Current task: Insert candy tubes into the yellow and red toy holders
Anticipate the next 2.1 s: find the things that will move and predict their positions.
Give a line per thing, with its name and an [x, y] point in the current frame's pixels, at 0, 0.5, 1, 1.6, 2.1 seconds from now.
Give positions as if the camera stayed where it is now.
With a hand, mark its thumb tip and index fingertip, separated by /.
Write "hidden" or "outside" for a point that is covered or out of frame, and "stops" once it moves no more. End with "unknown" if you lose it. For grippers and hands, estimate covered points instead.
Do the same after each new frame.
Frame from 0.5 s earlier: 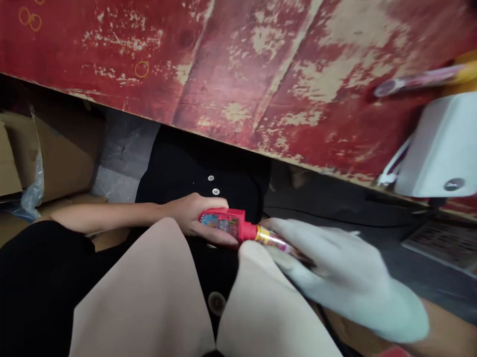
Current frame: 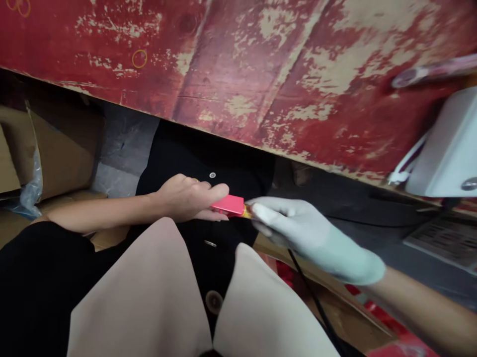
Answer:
red toy holder: [225, 205] [211, 148] hidden hidden hidden
candy tube with yellow cap: [255, 212] [251, 154] hidden hidden hidden
red toy holder: hidden outside outside [284, 35] [284, 70]
left hand: [228, 222]/[208, 198] [215, 161]/[194, 143] outside outside/[283, 13] outside/[258, 45]
right hand: [247, 211]/[254, 225] [270, 157]/[263, 167] unknown

